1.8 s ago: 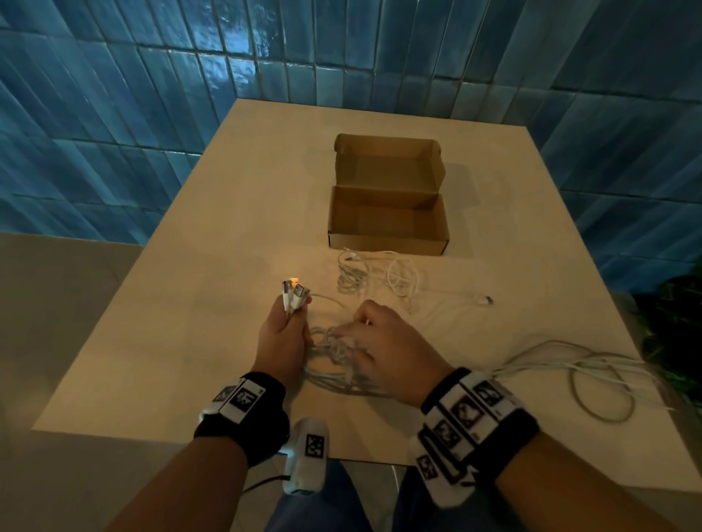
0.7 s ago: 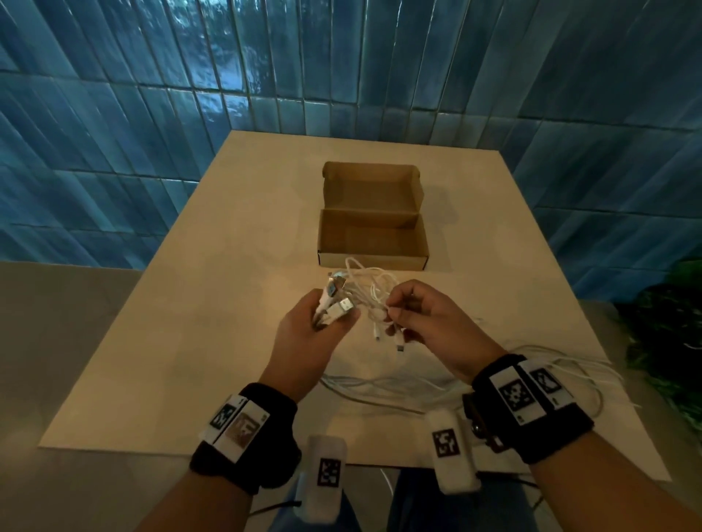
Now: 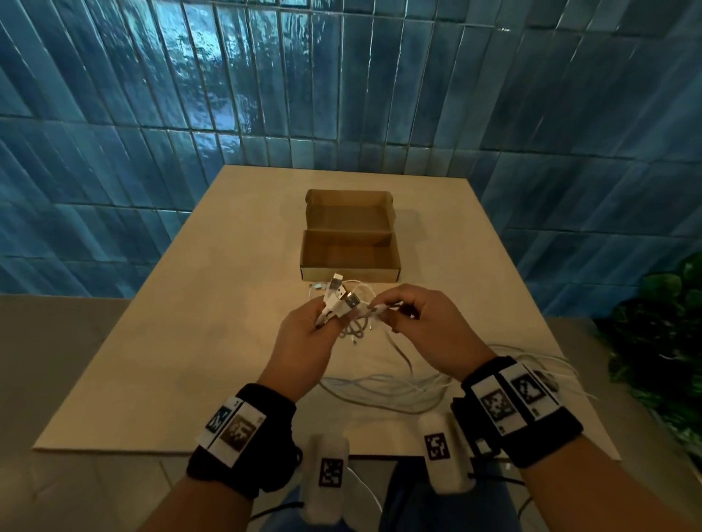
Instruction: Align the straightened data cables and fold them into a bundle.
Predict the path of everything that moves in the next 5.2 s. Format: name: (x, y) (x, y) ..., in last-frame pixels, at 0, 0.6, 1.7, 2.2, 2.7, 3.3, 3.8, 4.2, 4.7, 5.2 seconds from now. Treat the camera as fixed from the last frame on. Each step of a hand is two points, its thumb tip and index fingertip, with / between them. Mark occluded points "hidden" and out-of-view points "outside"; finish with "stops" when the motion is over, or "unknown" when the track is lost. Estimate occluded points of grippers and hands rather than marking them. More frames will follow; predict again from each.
bunch of straightened white data cables: (378, 395) (378, 398) (379, 395) (383, 389) (375, 378) (378, 388) (370, 393) (372, 396) (370, 399) (364, 394)
white USB cable: (364, 317) (360, 311) (368, 306) (359, 300) (348, 290) (363, 289) (352, 308) (358, 306) (373, 312) (400, 310)
left hand: (351, 306)/(358, 310) (348, 292)/(346, 310) (351, 287)/(350, 308) (331, 274)/(331, 296) (287, 268)/(293, 286) (328, 278)/(328, 295) (334, 282)/(339, 301) (343, 289)/(342, 312) (341, 292)/(347, 311) (338, 306)/(323, 316)
right hand: (375, 308)/(370, 306) (368, 302)/(363, 296) (393, 295)/(392, 296) (403, 290)/(410, 287) (424, 300)/(435, 324) (396, 275)/(379, 266) (354, 298)/(348, 296) (374, 299)/(372, 295) (390, 305)/(389, 298) (427, 300)/(428, 298)

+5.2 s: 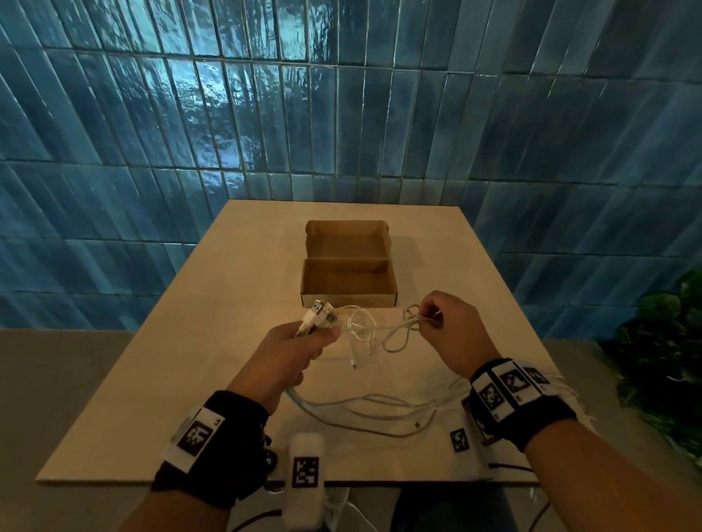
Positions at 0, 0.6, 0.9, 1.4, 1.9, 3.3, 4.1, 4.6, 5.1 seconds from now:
bunch of straightened white data cables: (362, 415) (363, 416) (365, 411) (360, 401) (373, 402) (365, 400) stops
white USB cable: (395, 331) (393, 335) (395, 341) (436, 340) (429, 328) (352, 325) (407, 316) (357, 330) (353, 321)
left hand: (336, 329)/(322, 338) (331, 330)/(317, 338) (332, 316)/(316, 330) (289, 298)/(279, 309) (314, 305)/(304, 319) (342, 303)/(328, 321) (286, 291)/(275, 304) (345, 303)/(329, 313) (341, 304)/(338, 310)
right hand: (422, 322)/(422, 319) (416, 333)/(417, 293) (418, 330)/(405, 305) (463, 332)/(447, 321) (440, 318)/(436, 310) (353, 321)/(357, 322) (470, 361)/(457, 346) (380, 317)/(375, 300) (357, 329)/(364, 332)

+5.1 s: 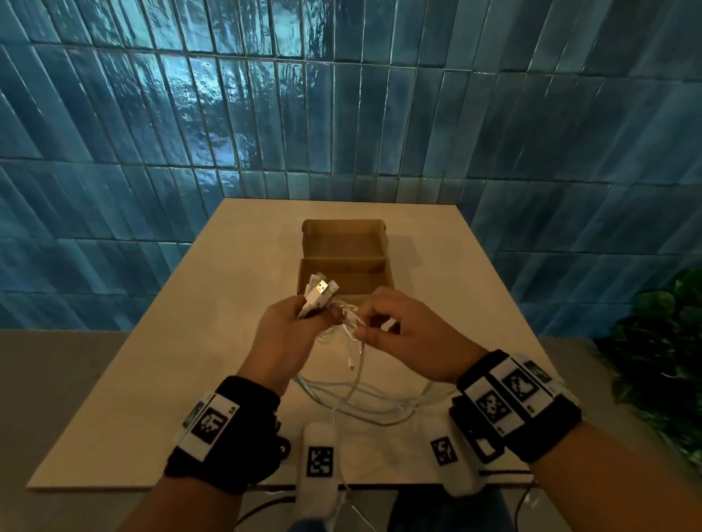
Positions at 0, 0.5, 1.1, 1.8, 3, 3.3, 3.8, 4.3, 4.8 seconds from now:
bunch of straightened white data cables: (362, 408) (359, 399) (368, 403) (362, 392) (374, 421) (374, 414) (376, 417) stops
white USB cable: (351, 324) (398, 339) (342, 297) (378, 295) (405, 290) (366, 354) (373, 338) (353, 368) (354, 374)
left hand: (338, 306)/(335, 312) (279, 292)/(277, 295) (318, 288)/(318, 297) (285, 288)/(288, 294) (349, 340)/(349, 358) (354, 329)/(351, 351) (334, 314)/(353, 320) (332, 301)/(347, 341) (350, 317)/(358, 347)
right hand: (355, 332)/(362, 335) (462, 355)/(474, 375) (420, 347)/(406, 324) (458, 318)/(452, 324) (420, 298)/(425, 268) (371, 349)/(367, 335) (377, 321)/(369, 333) (351, 331)/(350, 342) (356, 314)/(350, 323)

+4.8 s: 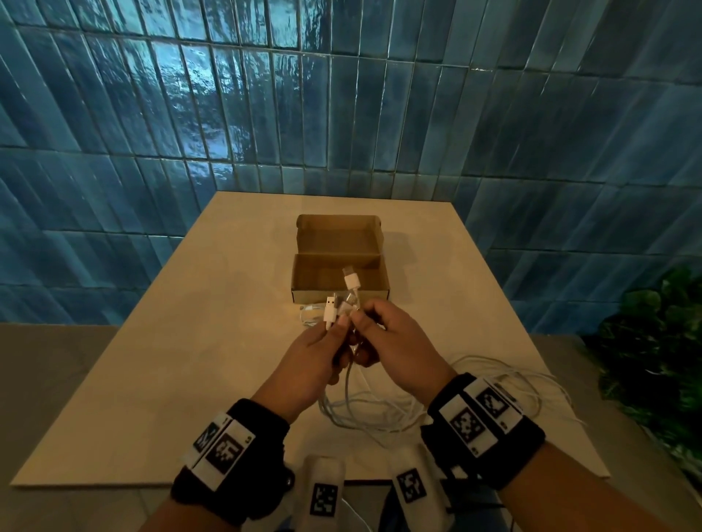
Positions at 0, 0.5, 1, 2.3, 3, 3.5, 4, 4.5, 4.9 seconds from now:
bunch of straightened white data cables: (367, 417) (366, 416) (366, 417) (354, 391) (387, 398) (384, 395) (384, 384) (388, 402) (374, 389)
white USB cable: (349, 371) (350, 367) (341, 384) (345, 347) (377, 330) (391, 303) (408, 279) (380, 318) (388, 299)
left hand: (345, 313)/(353, 343) (341, 315)/(351, 345) (321, 314)/(342, 322) (307, 296)/(326, 317) (378, 321)/(366, 315) (313, 292)/(311, 315) (294, 280)/(298, 292) (381, 320)/(374, 330) (309, 288)/(322, 307)
right hand: (352, 310)/(346, 319) (356, 310)/(354, 325) (343, 326)/(339, 345) (364, 368)/(359, 378) (376, 323)/(380, 335) (434, 309)/(429, 318) (471, 299)/(464, 301) (390, 307)/(382, 319) (439, 309)/(428, 326)

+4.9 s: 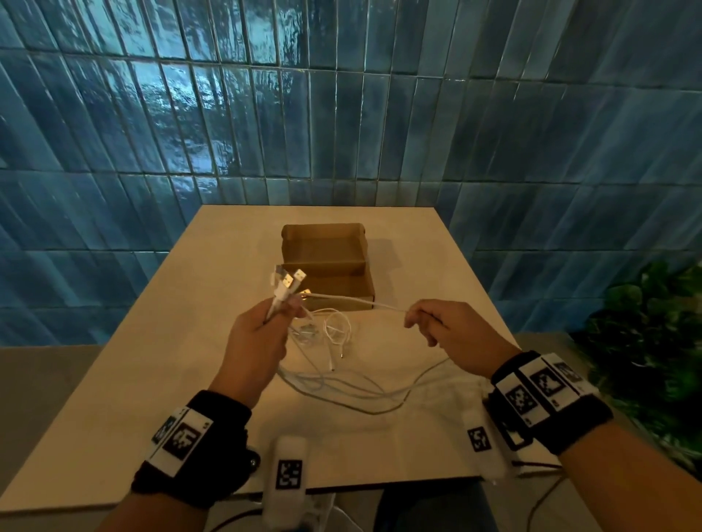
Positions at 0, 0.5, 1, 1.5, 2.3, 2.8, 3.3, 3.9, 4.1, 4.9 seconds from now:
bunch of straightened white data cables: (356, 393) (373, 395) (372, 398) (352, 388) (371, 393) (368, 392) (357, 399) (326, 396) (317, 393) (316, 399)
white USB cable: (367, 304) (389, 310) (378, 387) (354, 369) (383, 392) (377, 392) (365, 398) hidden hidden hidden
left hand: (290, 297)/(304, 315) (279, 285)/(291, 301) (284, 281)/(300, 292) (277, 280)/(291, 292) (277, 279)/(290, 291) (287, 287)/(279, 297) (261, 284)/(255, 320) (265, 306)/(258, 335) (266, 311)/(260, 336) (291, 326)/(290, 330)
right hand: (418, 312)/(408, 329) (476, 330)/(468, 347) (436, 358)/(420, 338) (365, 361)/(362, 362) (452, 369)/(448, 377) (469, 369)/(447, 357) (421, 375)/(417, 378) (329, 346)/(319, 327) (308, 345)/(300, 324) (313, 317)/(302, 314)

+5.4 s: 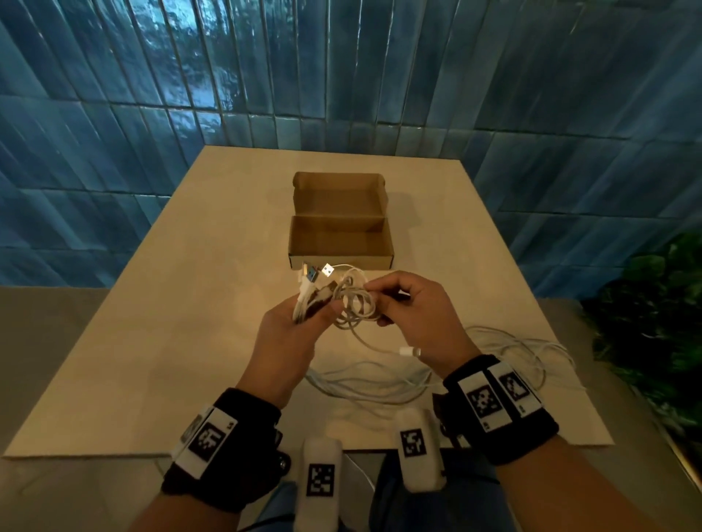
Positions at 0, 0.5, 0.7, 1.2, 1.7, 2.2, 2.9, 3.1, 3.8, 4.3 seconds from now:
bunch of straightened white data cables: (367, 386) (389, 410) (390, 413) (383, 406) (385, 406) (382, 405) (382, 405) (379, 403) (372, 400) (368, 402)
greyish-white USB cable: (354, 304) (378, 322) (377, 321) (347, 310) (348, 308) (361, 314) (363, 314) (358, 316) (344, 322) (356, 319)
left hand: (338, 299)/(342, 311) (359, 311)/(372, 321) (356, 309)/(370, 322) (322, 305)/(332, 315) (327, 311)/(340, 314) (338, 312)/(340, 328) (339, 314)/(342, 327) (329, 311)/(331, 330) (319, 307)/(325, 314) (325, 300)/(331, 314)
right hand: (369, 295)/(364, 290) (392, 323)/(392, 309) (393, 328)/(405, 320) (413, 334)/(419, 338) (422, 313)/(393, 329) (388, 309)/(378, 318) (386, 307)/(381, 319) (405, 295)/(396, 308) (403, 302)/(394, 299) (371, 304)/(371, 307)

